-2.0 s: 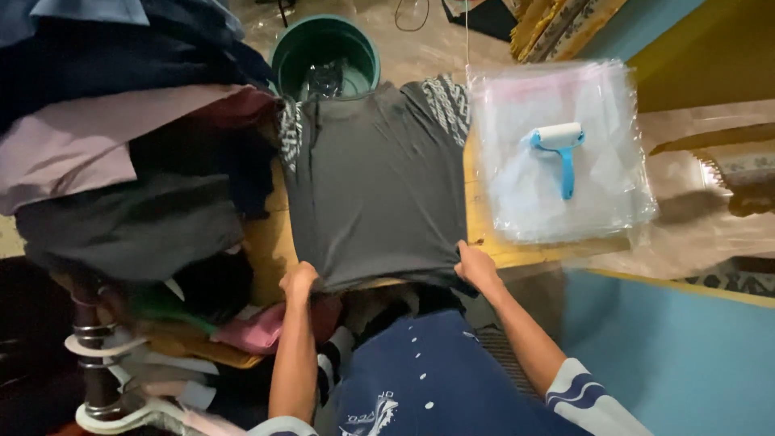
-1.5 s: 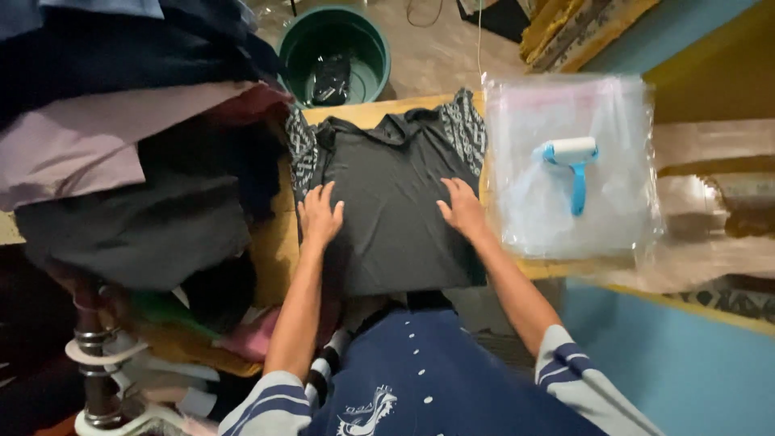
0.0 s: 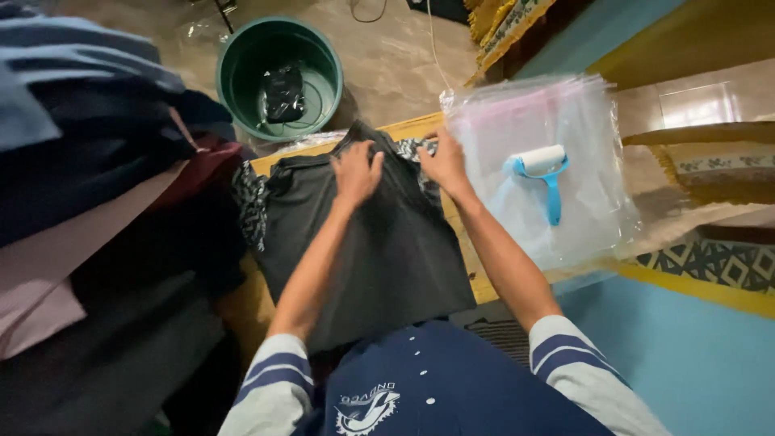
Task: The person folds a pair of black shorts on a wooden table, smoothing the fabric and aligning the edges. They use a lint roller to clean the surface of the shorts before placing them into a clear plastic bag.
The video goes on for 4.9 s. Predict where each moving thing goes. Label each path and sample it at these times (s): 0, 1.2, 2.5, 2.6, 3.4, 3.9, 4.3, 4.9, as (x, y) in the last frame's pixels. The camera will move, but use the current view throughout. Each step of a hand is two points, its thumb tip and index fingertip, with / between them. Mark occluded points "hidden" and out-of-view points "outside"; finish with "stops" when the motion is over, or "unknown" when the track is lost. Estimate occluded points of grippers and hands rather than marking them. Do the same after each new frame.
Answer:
black T-shirt with patterned sleeves: (363, 248) (338, 259) (340, 249) (337, 247) (353, 252) (350, 251) (353, 251) (348, 242)
left hand: (382, 154)/(373, 142) (350, 267)/(324, 241) (390, 139)/(382, 139) (381, 130)/(371, 132) (287, 213)/(264, 196) (287, 207)/(254, 196) (333, 228)/(328, 226) (389, 242)/(381, 218)
right hand: (419, 150)/(426, 138) (391, 251)/(394, 249) (398, 174)/(399, 177) (398, 173)/(402, 175) (402, 157)/(405, 157) (401, 151)/(412, 147) (403, 132)/(390, 119) (402, 122)/(405, 120)

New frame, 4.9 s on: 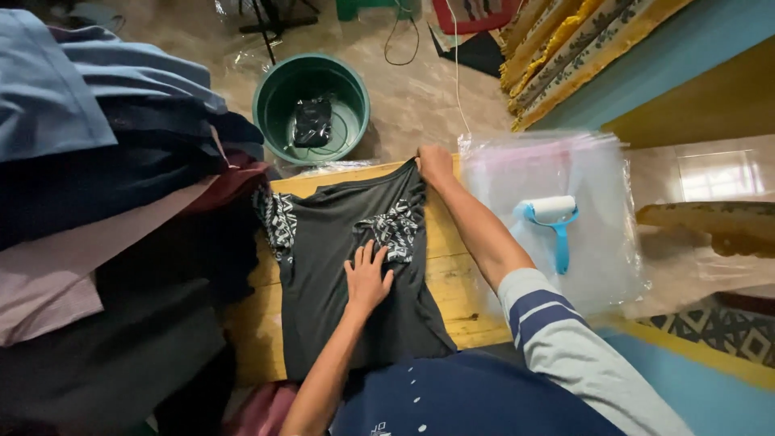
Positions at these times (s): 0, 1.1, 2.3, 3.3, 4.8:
black T-shirt with patterned sleeves: (351, 269) (359, 280) (373, 276) (375, 269) (371, 288)
left hand: (391, 272)/(385, 249) (358, 238)/(339, 222) (392, 137)/(390, 140) (375, 288)/(356, 264) (402, 339)/(398, 325)
right hand: (417, 159)/(420, 158) (403, 263)/(409, 263) (411, 277)/(416, 279) (442, 320)/(459, 289) (442, 353)/(443, 349)

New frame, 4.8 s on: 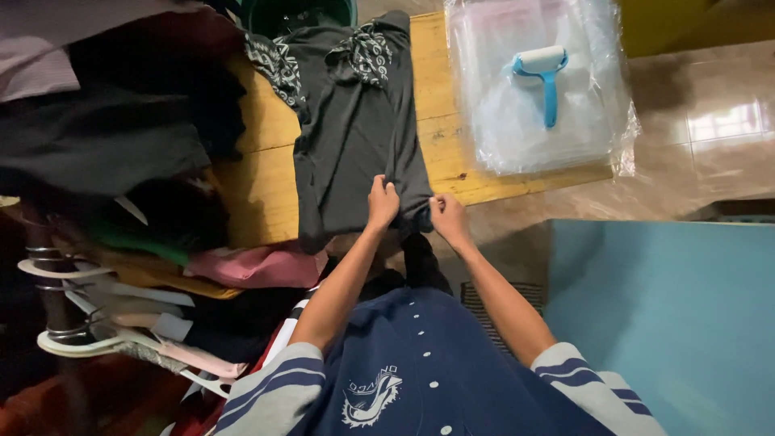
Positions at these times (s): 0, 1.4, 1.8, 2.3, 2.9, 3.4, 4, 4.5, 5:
black T-shirt with patterned sleeves: (357, 136) (360, 124) (360, 133) (357, 133) (354, 136) (354, 130) (360, 134) (370, 124) (373, 128)
left hand: (390, 186)/(386, 178) (343, 129)/(325, 109) (349, 110)/(330, 103) (329, 86)/(324, 88) (331, 93)/(314, 86) (350, 109)/(339, 117) (402, 22)/(392, 18) (406, 3)/(397, 9) (397, 2)/(394, 14)
right hand: (431, 200)/(432, 201) (424, 166)/(436, 168) (423, 78)/(426, 76) (410, 44)/(416, 41) (395, 47)/(397, 38) (402, 24)/(394, 16) (410, 116)/(417, 122) (414, 116)/(422, 121) (414, 122)/(421, 129)

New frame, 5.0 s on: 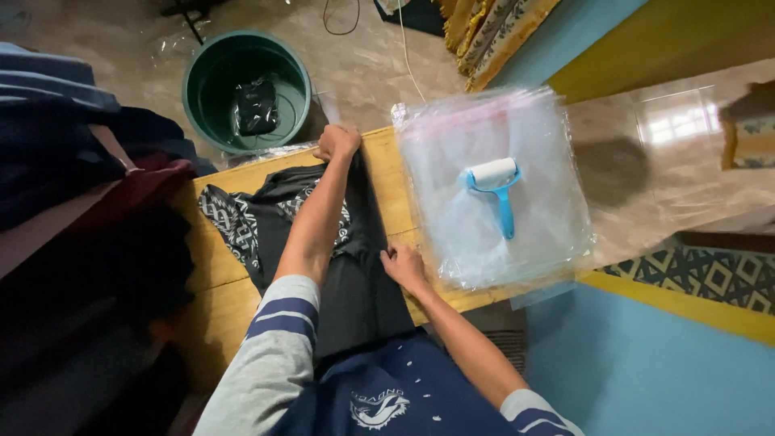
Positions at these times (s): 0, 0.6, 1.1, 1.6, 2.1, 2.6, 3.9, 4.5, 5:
black T-shirt with patterned sleeves: (339, 260) (329, 261) (324, 263) (324, 265) (325, 269) (328, 280) (315, 271) (316, 271) (324, 264)
left hand: (352, 127)/(350, 138) (313, 236)/(289, 228) (300, 217)/(289, 214) (363, 303)/(358, 291) (387, 322)/(379, 326) (383, 346)/(370, 346) (319, 276)/(314, 277) (314, 284)/(308, 286) (326, 204)/(321, 195)
right hand: (381, 254)/(388, 256) (388, 256)/(396, 259) (384, 260)/(397, 260) (401, 280)/(406, 277) (408, 312)/(413, 308) (415, 325)/(424, 323) (291, 218)/(294, 211) (273, 207)/(277, 194) (371, 167)/(361, 160)

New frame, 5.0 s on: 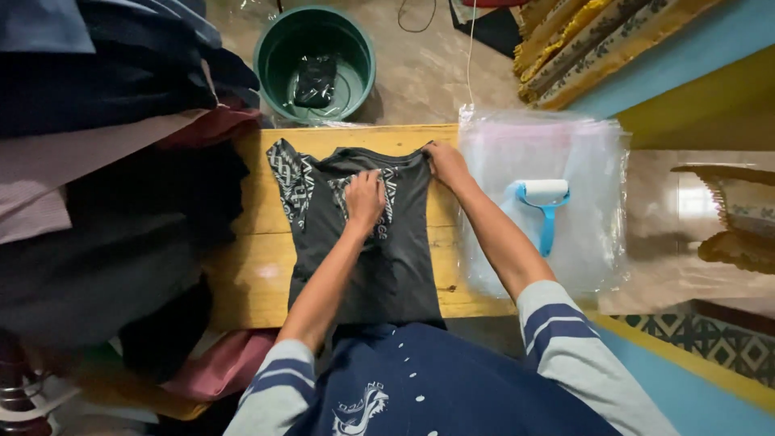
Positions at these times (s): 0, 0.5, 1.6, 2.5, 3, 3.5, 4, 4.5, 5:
left hand: (381, 183)/(379, 174) (397, 174)/(391, 157) (385, 222)/(377, 197) (389, 275)/(384, 273) (407, 322)/(401, 324) (395, 335)/(387, 330) (340, 273)/(336, 271) (342, 165)/(335, 159) (359, 156)/(354, 150)
right hand: (429, 159)/(421, 150) (437, 154)/(430, 142) (400, 189)/(416, 161) (444, 291)/(450, 289) (436, 314)/(440, 312) (443, 355)/(452, 347) (410, 272)/(412, 264) (355, 230)/(360, 219) (389, 225)/(389, 209)

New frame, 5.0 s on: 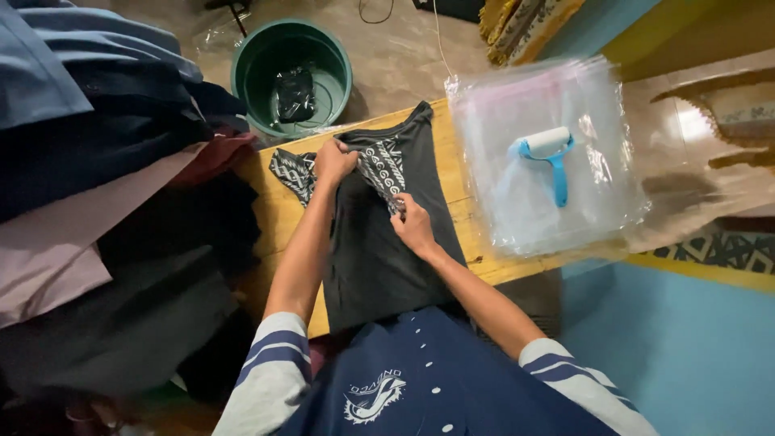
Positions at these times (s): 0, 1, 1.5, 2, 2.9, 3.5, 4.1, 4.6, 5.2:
black T-shirt with patterned sleeves: (381, 228) (400, 222) (385, 222) (389, 224) (378, 225) (378, 218) (384, 223) (389, 230) (391, 236)
left hand: (353, 155)/(347, 150) (424, 127)/(422, 116) (387, 145)/(385, 140) (401, 141)/(403, 131) (310, 205)/(293, 185) (313, 186)/(299, 164) (371, 271)/(355, 247) (394, 285)/(371, 263) (391, 288)/(370, 281)
right hand: (398, 214)/(395, 198) (442, 200)/(445, 191) (401, 215)/(407, 186) (403, 189)/(413, 163) (386, 170)/(398, 142) (390, 151)/(408, 122) (409, 250)/(412, 225) (417, 252)/(416, 227) (436, 269)/(443, 244)

